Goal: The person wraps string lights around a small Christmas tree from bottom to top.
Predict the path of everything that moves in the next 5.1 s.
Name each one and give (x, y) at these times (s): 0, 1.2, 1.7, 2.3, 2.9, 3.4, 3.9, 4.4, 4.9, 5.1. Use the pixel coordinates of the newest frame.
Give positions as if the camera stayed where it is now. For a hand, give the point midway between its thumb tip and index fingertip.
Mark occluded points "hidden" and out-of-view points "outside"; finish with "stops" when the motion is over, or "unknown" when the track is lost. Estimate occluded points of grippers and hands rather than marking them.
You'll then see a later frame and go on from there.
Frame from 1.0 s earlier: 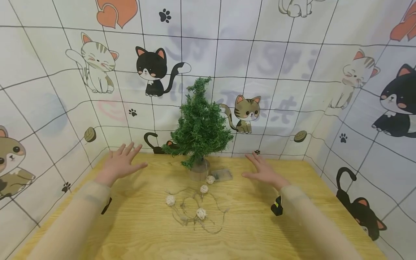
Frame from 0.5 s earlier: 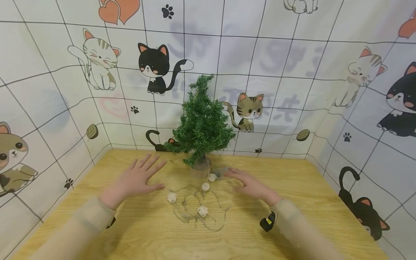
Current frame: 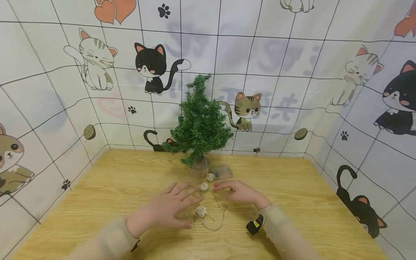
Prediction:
string lights with white woven balls: (203, 202) (201, 196) (202, 197) (202, 198) (194, 202) (192, 201) (189, 199) (176, 197) stops
left hand: (200, 211) (200, 236) (196, 221) (197, 204) (190, 187) (187, 177) (181, 172) (178, 168) (173, 165) (172, 160)
right hand: (220, 194) (218, 205) (218, 196) (218, 183) (217, 172) (206, 176) (207, 180) (179, 207) (180, 215) (180, 216)

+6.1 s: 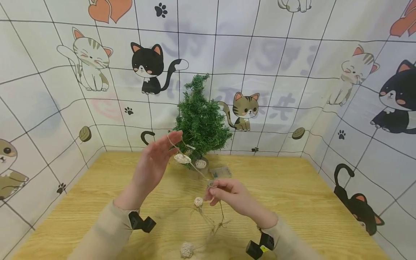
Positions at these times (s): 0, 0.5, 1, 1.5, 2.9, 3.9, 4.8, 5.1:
string lights with white woven balls: (203, 177) (206, 152) (204, 145) (210, 140) (207, 136) (203, 142) (206, 141) (206, 132)
left hand: (169, 136) (166, 119) (160, 116) (161, 127) (166, 135) (137, 128) (135, 129) (138, 136)
right hand: (211, 194) (224, 171) (232, 160) (244, 153) (260, 138) (275, 154) (289, 121) (297, 93)

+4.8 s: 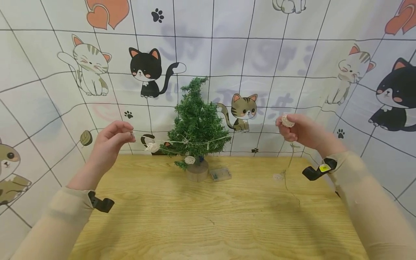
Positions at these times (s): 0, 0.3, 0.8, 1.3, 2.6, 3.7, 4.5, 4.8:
string lights with white woven balls: (203, 142) (202, 133) (196, 107) (194, 87) (199, 78) (197, 78) (197, 73) (198, 80)
left hand: (133, 132) (135, 139) (131, 133) (124, 116) (147, 91) (150, 90) (156, 85) (156, 88)
right hand: (285, 121) (292, 93) (297, 58) (284, 45) (242, 63) (243, 65) (241, 66) (236, 80)

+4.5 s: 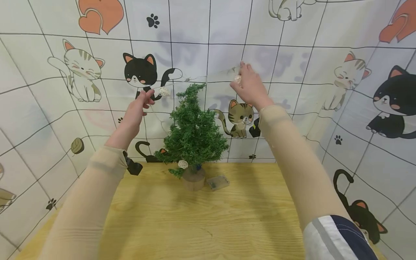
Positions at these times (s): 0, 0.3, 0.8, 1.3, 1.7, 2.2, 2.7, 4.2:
string lights with white woven balls: (194, 79) (194, 86) (170, 107) (168, 123) (169, 130) (225, 130) (234, 133) (248, 162)
left hand: (151, 91) (152, 94) (161, 107) (165, 119) (161, 123) (170, 124) (168, 124) (250, 202)
right hand: (238, 72) (233, 85) (228, 104) (224, 120) (229, 124) (255, 125) (269, 140) (246, 161)

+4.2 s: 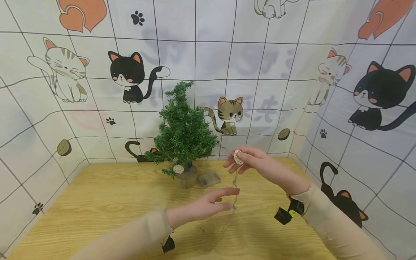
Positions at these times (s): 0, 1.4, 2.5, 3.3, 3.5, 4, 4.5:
string lights with white woven balls: (236, 158) (182, 170) (179, 177) (177, 164) (178, 159) (175, 150) (198, 136)
left hand: (239, 197) (156, 213) (145, 188) (175, 167) (180, 161) (172, 142) (194, 132)
right hand: (234, 157) (184, 164) (126, 259) outside unknown

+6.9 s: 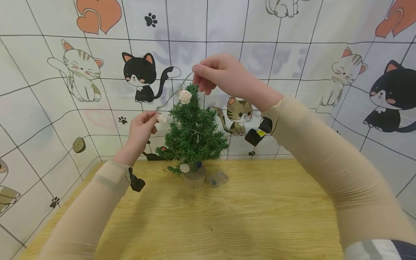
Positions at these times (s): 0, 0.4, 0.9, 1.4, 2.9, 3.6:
string lights with white woven balls: (185, 124) (187, 128) (189, 129) (191, 131) (192, 133) (194, 133)
left hand: (161, 114) (161, 112) (159, 110) (164, 109) (172, 109) (167, 111)
right hand: (198, 77) (200, 58) (211, 54) (210, 60) (225, 74) (229, 83)

